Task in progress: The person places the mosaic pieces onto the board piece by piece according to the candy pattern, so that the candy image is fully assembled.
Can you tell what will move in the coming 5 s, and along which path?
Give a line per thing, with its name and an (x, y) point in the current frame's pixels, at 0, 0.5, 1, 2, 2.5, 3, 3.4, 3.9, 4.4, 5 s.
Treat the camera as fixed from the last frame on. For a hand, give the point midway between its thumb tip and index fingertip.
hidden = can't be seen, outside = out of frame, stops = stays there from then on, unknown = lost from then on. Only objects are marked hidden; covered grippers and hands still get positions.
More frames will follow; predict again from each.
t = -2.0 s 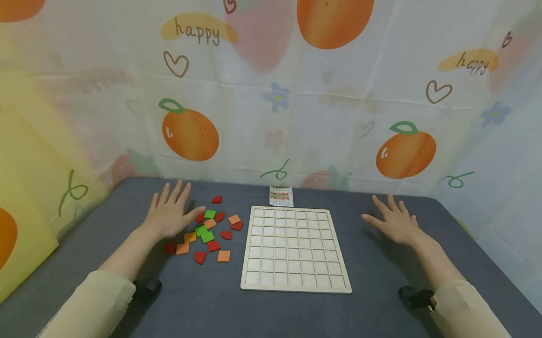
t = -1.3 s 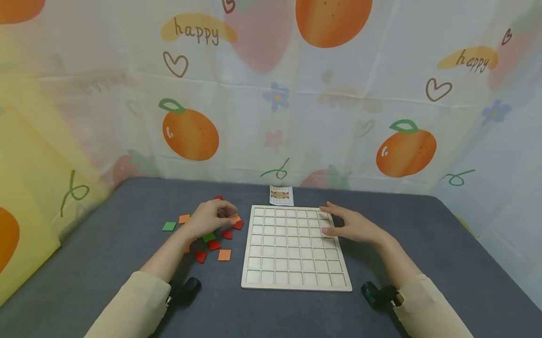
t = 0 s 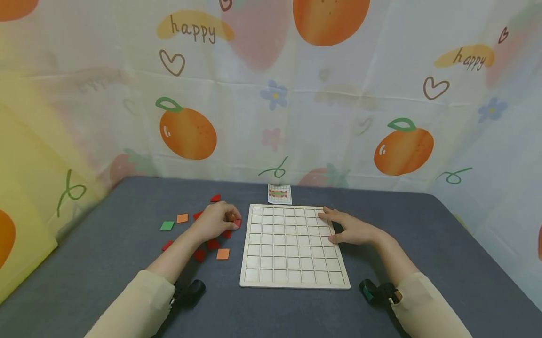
red quarter-circle tile: (237, 223) (237, 223) (240, 213) (256, 222) (257, 226) stops
left hand: (235, 223) (235, 224) (240, 214) (255, 218) (254, 221) (253, 224) (252, 224) (252, 224) (244, 215) (229, 211)

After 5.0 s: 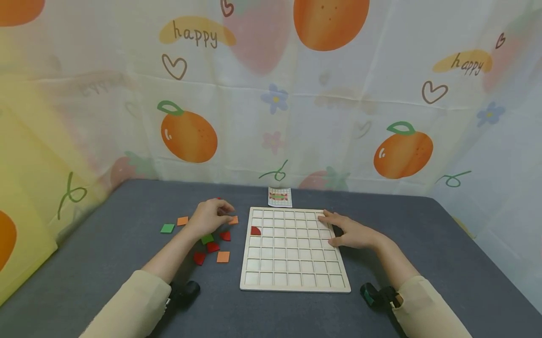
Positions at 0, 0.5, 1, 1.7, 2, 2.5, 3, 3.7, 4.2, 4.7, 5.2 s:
orange square tile: (234, 220) (234, 220) (234, 220) (233, 220) (233, 221) (233, 220) (239, 221) (251, 233) (254, 238) stops
left hand: (230, 214) (232, 218) (230, 219) (229, 219) (229, 219) (229, 218) (237, 218) (248, 228) (252, 233) stops

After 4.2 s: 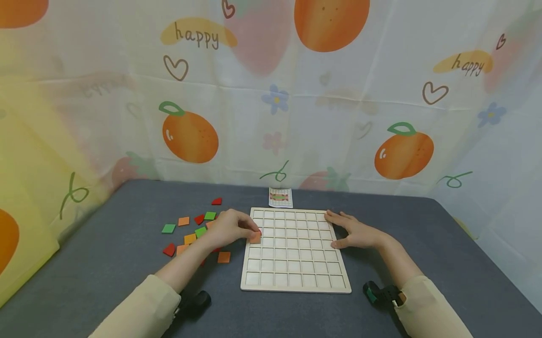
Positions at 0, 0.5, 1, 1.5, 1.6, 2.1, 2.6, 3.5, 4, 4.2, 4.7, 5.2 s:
red quarter-circle tile: hidden (220, 218) (220, 218) (220, 218) (220, 218) (220, 218) (220, 218) (220, 218) (220, 218) (223, 219) (224, 216) (231, 212)
left hand: (253, 233) (254, 236) (254, 237) (254, 239) (254, 239) (240, 222) (212, 212) (207, 218) (220, 214) (221, 214) (222, 216) (231, 213)

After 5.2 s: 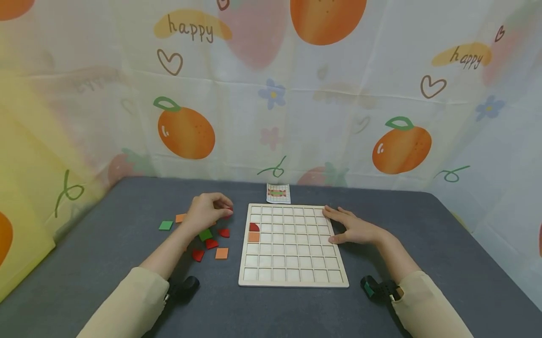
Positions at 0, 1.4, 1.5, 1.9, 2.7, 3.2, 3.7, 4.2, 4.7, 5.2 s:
red quarter-circle tile: (228, 208) (251, 248) stops
left hand: (228, 209) (253, 245) (253, 246) (251, 247) (250, 245) (243, 231) (227, 216) (209, 205) (196, 210) (197, 214)

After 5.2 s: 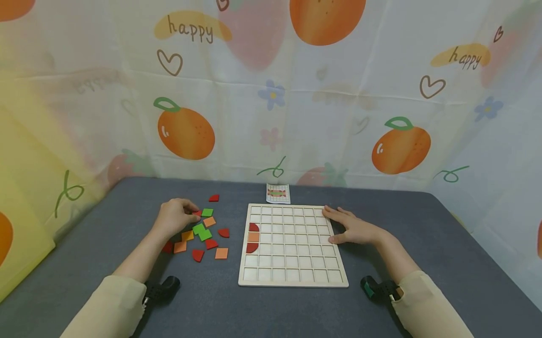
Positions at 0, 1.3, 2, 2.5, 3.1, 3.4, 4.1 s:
red quarter-circle tile: (197, 213) (209, 208) (242, 225) (258, 238) (267, 248) stops
left hand: (197, 215) (207, 209) (240, 220) (255, 235) (264, 243) stops

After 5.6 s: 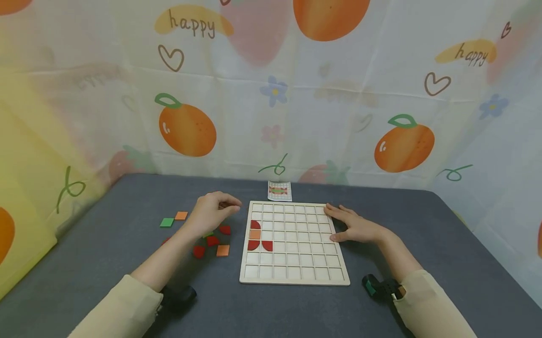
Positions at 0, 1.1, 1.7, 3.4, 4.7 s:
red quarter-circle tile: (225, 229) (225, 229) (226, 229) (245, 220) (268, 226)
left hand: (235, 207) (218, 218) (225, 229) (242, 211) (268, 220)

